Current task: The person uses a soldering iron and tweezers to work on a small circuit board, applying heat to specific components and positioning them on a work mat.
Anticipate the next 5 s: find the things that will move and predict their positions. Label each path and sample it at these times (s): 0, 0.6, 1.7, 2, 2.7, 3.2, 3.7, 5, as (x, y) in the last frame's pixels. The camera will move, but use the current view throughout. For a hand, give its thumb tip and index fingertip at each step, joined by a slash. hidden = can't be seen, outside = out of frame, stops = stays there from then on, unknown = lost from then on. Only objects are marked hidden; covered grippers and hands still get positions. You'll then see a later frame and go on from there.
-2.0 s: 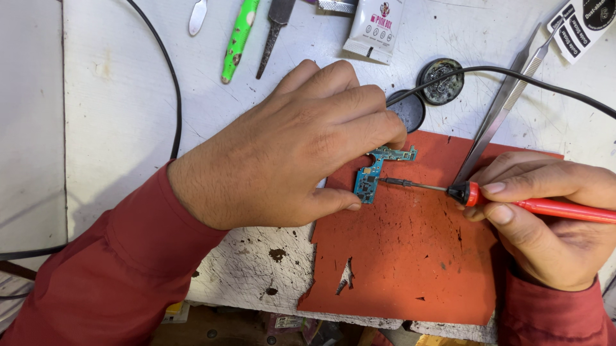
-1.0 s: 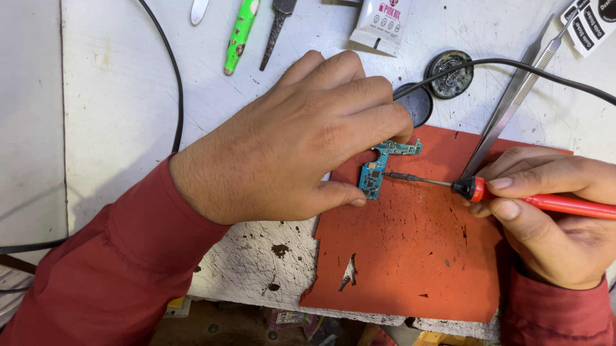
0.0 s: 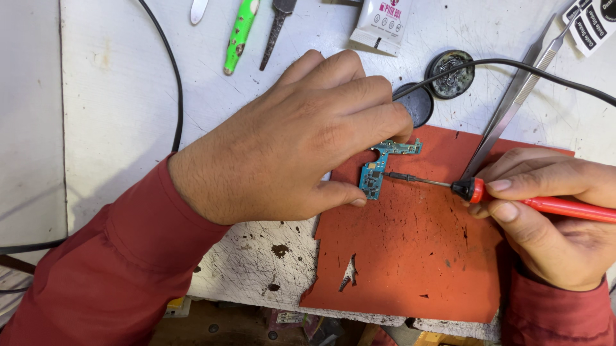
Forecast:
red-handled soldering iron: (533, 202) (533, 203) (533, 201) (535, 201) (534, 202) (533, 202) (536, 200) (550, 199)
right hand: (496, 201)/(504, 188) (497, 206)/(502, 193) (499, 199)/(505, 186) (500, 201)/(504, 191) (499, 199)/(507, 186) (497, 202)/(503, 188) (505, 200)/(514, 184) (522, 206)/(535, 191)

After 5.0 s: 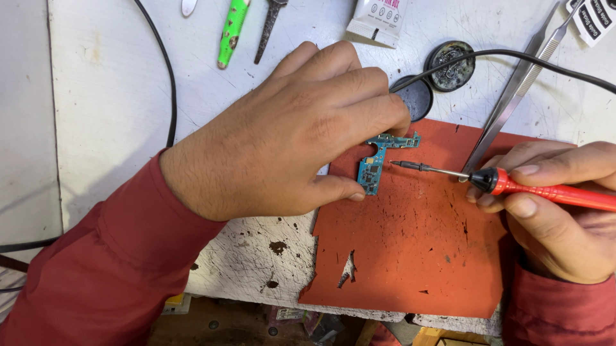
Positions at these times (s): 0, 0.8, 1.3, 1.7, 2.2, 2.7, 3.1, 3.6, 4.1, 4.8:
red-handled soldering iron: (549, 192) (541, 186) (538, 184) (535, 183) stops
right hand: (520, 200)/(533, 184) (522, 184)/(521, 172) (519, 187)/(515, 173) (513, 185)/(512, 172) (514, 183)/(515, 170) (511, 184)/(517, 173) (503, 184)/(514, 174) (499, 185)/(514, 177) (505, 186)/(515, 178) (503, 181)/(515, 174)

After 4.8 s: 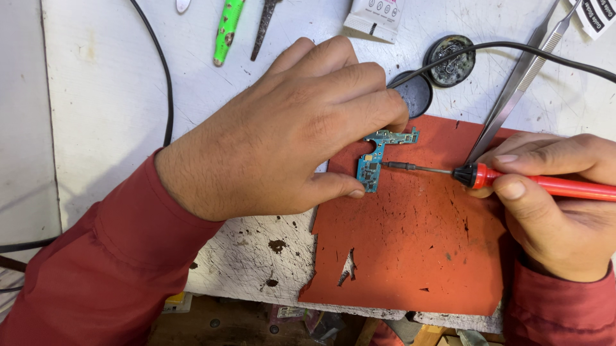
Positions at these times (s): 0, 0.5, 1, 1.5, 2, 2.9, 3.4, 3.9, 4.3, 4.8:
left hand: (360, 200)/(399, 131) (357, 199)/(398, 130) (358, 198)/(397, 132) (359, 201)/(398, 132) (359, 199)/(399, 130) (352, 185)/(388, 126) stops
right hand: (504, 178)/(517, 171) (506, 182)/(516, 174) (502, 182)/(514, 176) (501, 184)/(514, 175) (495, 172)/(503, 172) (496, 178)/(508, 170) (493, 179)/(504, 171) (492, 178)/(502, 172) (491, 177)/(505, 177) (495, 177)/(508, 173)

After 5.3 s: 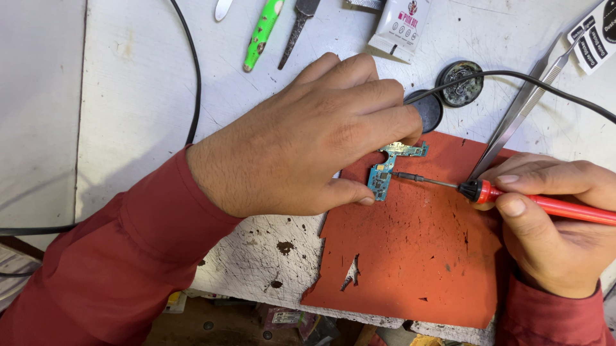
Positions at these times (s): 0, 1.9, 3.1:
red-handled soldering iron: (536, 202) (526, 203) outside
left hand: (371, 198)/(409, 143) (374, 214)/(417, 146) (286, 77)/(304, 72)
right hand: (504, 195)/(515, 193) (503, 201)/(515, 203) (599, 234)/(595, 232)

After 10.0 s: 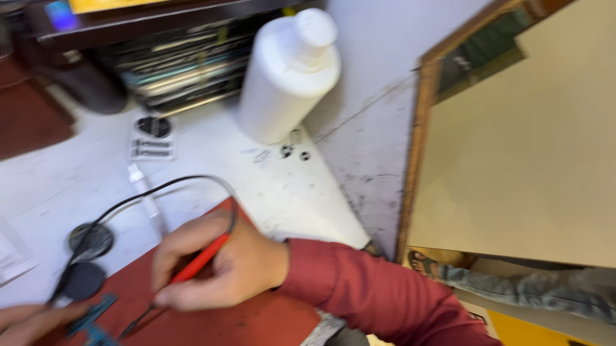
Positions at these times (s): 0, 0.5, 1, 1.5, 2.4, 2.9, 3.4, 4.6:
red-handled soldering iron: (185, 275) (196, 270) (192, 279) (189, 281) hidden hidden (190, 285) (195, 274)
left hand: outside/(85, 309) outside/(94, 316) outside/(89, 319) outside/(90, 322) outside/(99, 322) outside/(75, 345) outside/(100, 311) (101, 319)/(104, 285)
right hand: (168, 302)/(177, 296) (183, 285)/(179, 282) (178, 290)/(177, 280) (174, 295)/(174, 285) unknown

